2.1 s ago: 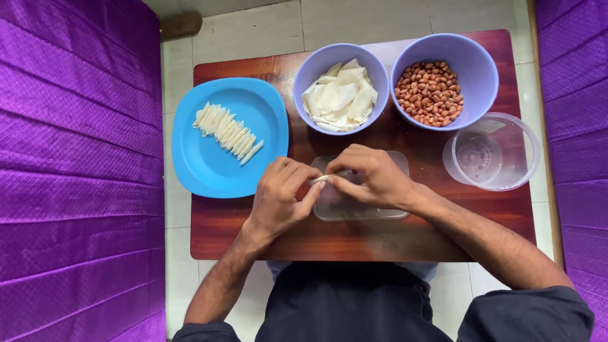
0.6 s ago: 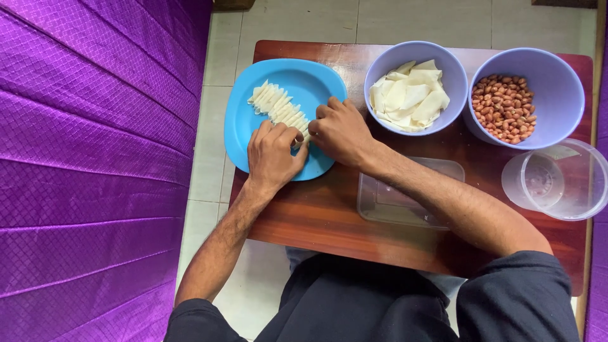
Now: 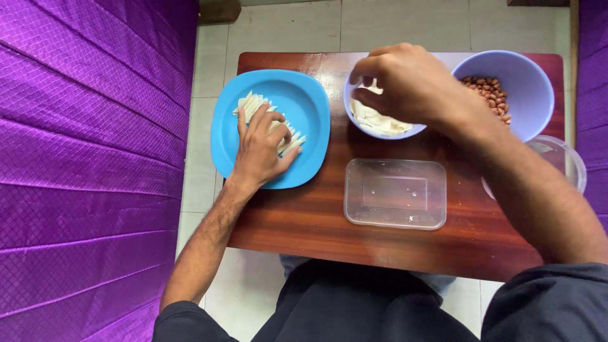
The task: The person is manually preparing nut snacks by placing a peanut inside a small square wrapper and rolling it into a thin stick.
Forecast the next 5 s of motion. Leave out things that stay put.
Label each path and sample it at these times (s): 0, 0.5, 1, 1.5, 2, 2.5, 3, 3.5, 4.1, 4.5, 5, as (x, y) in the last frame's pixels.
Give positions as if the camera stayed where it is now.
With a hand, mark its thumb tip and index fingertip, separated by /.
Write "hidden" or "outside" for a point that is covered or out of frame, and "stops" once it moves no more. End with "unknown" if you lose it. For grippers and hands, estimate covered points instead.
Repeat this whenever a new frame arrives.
thin white pastry wrapper: hidden hidden (391, 82) (403, 75) (399, 82) (384, 70) (366, 62) (382, 68) (399, 68) (398, 58) (407, 73)
triangular white pastry wrapper: hidden hidden hidden hidden hidden hidden hidden (406, 76) (407, 79) (407, 79) (423, 90)
left hand: (298, 150)/(285, 144) (296, 148)/(285, 141) (395, 88)/(389, 42) (397, 69)/(394, 44) (400, 98)/(394, 49) (386, 81)/(381, 36) (367, 63)/(366, 39) (372, 84)/(381, 59) (404, 65)/(402, 65) (388, 45)/(387, 54) (417, 91)/(417, 61)
right hand: (358, 94)/(354, 88) (385, 108)/(387, 107) (402, 74)/(395, 79) (400, 88)/(395, 71) (411, 61)/(402, 67) (402, 82)/(400, 79) (360, 114)/(372, 96) (412, 75)/(410, 74) (413, 86)/(409, 78) (417, 76)/(408, 77) (430, 101)/(421, 91)

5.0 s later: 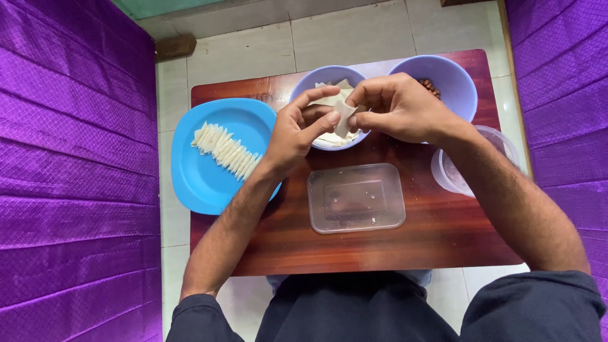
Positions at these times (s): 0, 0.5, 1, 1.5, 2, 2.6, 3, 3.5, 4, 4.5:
thin white pastry wrapper: (330, 98) (341, 109) stops
triangular white pastry wrapper: (344, 114) (359, 148) (352, 163) (346, 166) (351, 174) (355, 177) (359, 178) (352, 190) (368, 161) (368, 166)
left hand: (338, 115)/(335, 88) (349, 151)/(340, 121) (336, 155)/(340, 139) (345, 173)/(340, 138) (349, 186)/(353, 146) (353, 198)/(361, 146) (349, 187)/(351, 141) (349, 169)/(343, 142) (351, 183)/(344, 150) (357, 201)/(363, 184)
right hand: (350, 123)/(341, 115) (368, 150)/(368, 140) (360, 183)/(352, 174) (354, 190)/(345, 175) (359, 177)/(361, 149) (359, 175)/(356, 170) (360, 177)/(357, 174) (353, 189)/(351, 187) (379, 153)/(366, 146) (379, 167)/(370, 147)

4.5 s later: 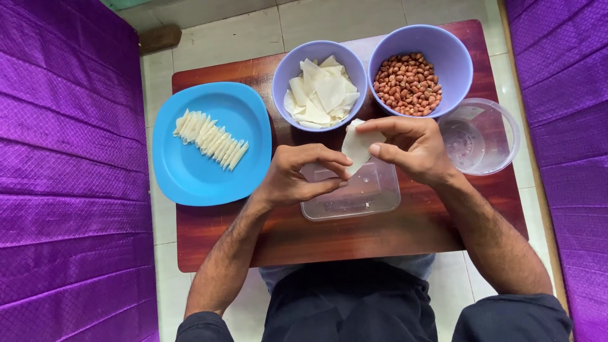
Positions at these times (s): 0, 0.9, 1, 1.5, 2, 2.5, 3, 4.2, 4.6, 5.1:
triangular white pastry wrapper: (358, 146) (344, 177) (345, 181) (350, 191) (350, 193) (350, 194) (350, 188) (354, 178) (349, 162) (346, 161)
left hand: (347, 183)/(353, 164) (335, 158)/(332, 147) (339, 164)/(339, 161) (345, 200)/(343, 181) (345, 208)/(346, 187) (351, 211)/(354, 185) (349, 197)/(340, 188) (345, 191)/(341, 182) (342, 191)/(340, 189) (341, 189)/(336, 185)
right hand: (370, 148)/(361, 126) (359, 191)/(368, 197) (367, 189)/(381, 191) (429, 97)/(426, 86) (423, 90)/(422, 95) (441, 79)/(433, 91) (424, 84)/(426, 90) (380, 149)/(370, 138) (354, 182)/(351, 180) (350, 184)/(348, 180)

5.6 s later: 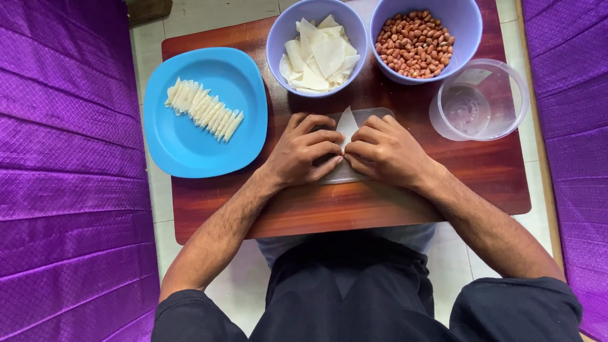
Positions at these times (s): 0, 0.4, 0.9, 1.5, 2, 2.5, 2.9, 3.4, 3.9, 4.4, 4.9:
left hand: (341, 155)/(339, 153) (340, 150)/(339, 150) (339, 153)/(336, 153) (337, 150)/(337, 151) (338, 150)/(335, 151) (336, 154)/(335, 153) (337, 150)/(334, 151) (337, 150)/(333, 151) (338, 152)/(333, 150) (338, 148)/(334, 146) (337, 146)/(333, 142)
right hand: (350, 151)/(352, 151) (349, 151)/(353, 152) (349, 151)/(350, 149) (347, 154)/(347, 153) (343, 155)/(346, 153) (344, 151)/(347, 153) (344, 150)/(345, 150) (346, 148)/(346, 148) (345, 148)/(346, 145) (346, 145)/(347, 145) (346, 141)/(346, 140)

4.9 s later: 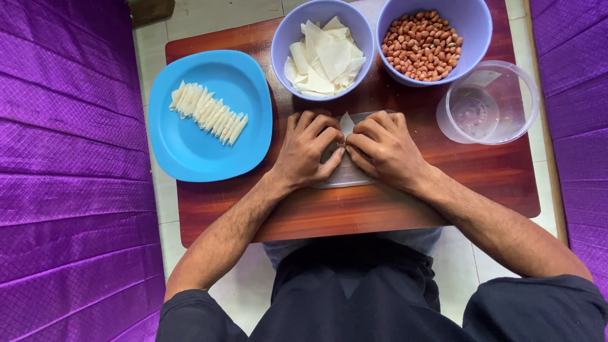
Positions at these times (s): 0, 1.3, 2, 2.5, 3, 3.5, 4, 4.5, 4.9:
triangular white pastry wrapper: (346, 129) (348, 133) (347, 135) (344, 141) (344, 142) (345, 141) (347, 142) (334, 137) (335, 138)
left hand: (341, 148)/(338, 144) (341, 144)/(339, 143) (340, 148)/(337, 143) (341, 141)/(339, 138) (339, 141)/(338, 138) (340, 144)/(343, 132) (346, 141)/(351, 133) (328, 135)/(315, 121) (337, 144)/(330, 127)
right hand: (351, 143)/(351, 142) (349, 145)/(353, 144) (351, 141)/(351, 143) (349, 142)/(351, 138) (349, 142)/(349, 138) (347, 141)/(352, 138) (353, 143)/(350, 148) (334, 141)/(327, 130) (341, 138)/(337, 136)

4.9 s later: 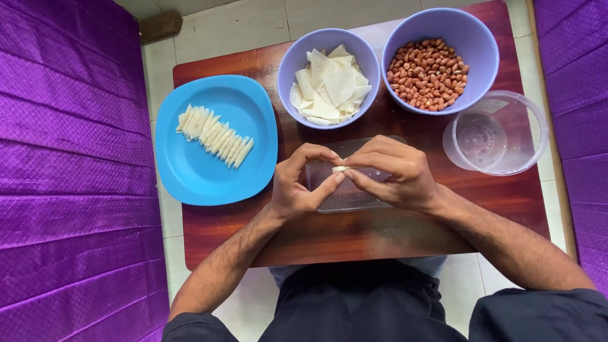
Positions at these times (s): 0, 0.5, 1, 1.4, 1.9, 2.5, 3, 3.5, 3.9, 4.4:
triangular white pastry wrapper: (341, 169) (337, 165) (341, 165) (363, 138) (364, 138) (357, 141) (357, 144) (363, 148) (359, 149) (369, 141)
left hand: (343, 174)/(336, 157) (341, 169)/(336, 154) (346, 170)/(333, 152) (365, 141)/(346, 118) (371, 143)/(336, 130) (364, 149)/(333, 138) (363, 149)/(335, 135) (362, 152)/(340, 136) (366, 155)/(347, 137) (357, 145)/(348, 135)
right hand: (347, 169)/(343, 168) (346, 167)/(345, 167) (351, 163)/(348, 164) (371, 147)/(372, 142) (377, 141)/(379, 137) (369, 146)/(365, 136) (366, 142)/(364, 143) (363, 146)/(376, 135) (366, 147)/(374, 142) (366, 147)/(387, 110)

